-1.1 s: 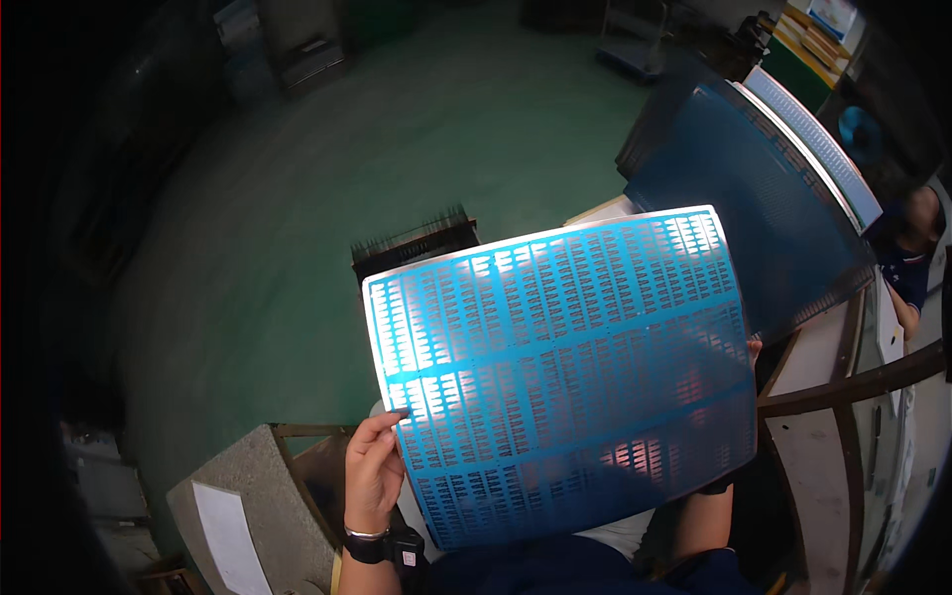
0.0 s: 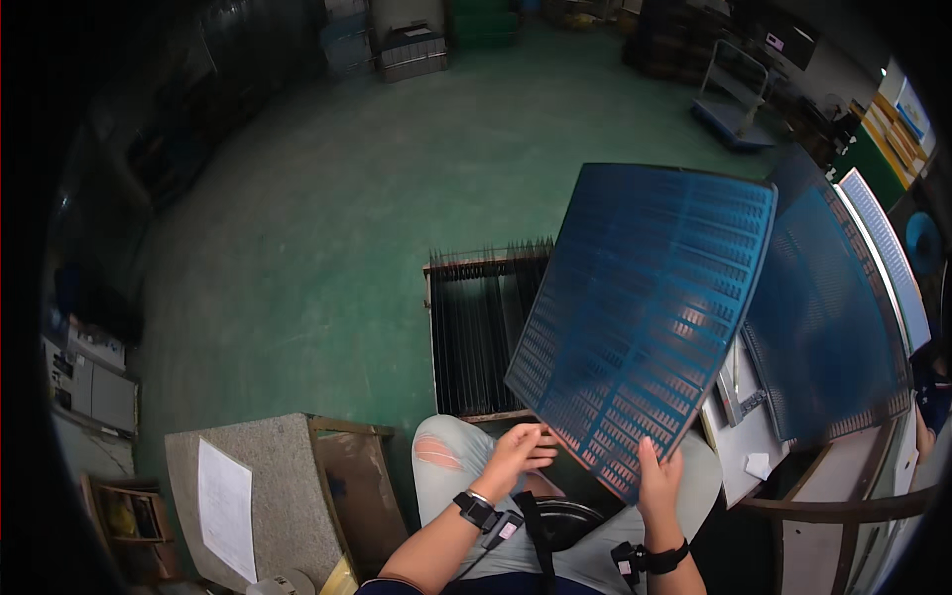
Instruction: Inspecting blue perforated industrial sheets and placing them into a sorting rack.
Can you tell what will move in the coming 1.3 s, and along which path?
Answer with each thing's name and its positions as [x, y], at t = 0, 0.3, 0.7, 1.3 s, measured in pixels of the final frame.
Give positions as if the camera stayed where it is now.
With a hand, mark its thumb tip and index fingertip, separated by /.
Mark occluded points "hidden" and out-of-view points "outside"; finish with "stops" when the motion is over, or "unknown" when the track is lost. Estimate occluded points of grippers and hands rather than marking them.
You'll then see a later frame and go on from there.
blue perforated sheet: [647, 315] [555, 284] [537, 297] hidden
left hand: [533, 433]/[541, 426] [493, 390]/[497, 388] [505, 366]/[503, 356] [514, 377]/[509, 372]
right hand: [641, 445]/[643, 428] [577, 380]/[588, 354] [558, 354]/[565, 317] [553, 426]/[554, 399]

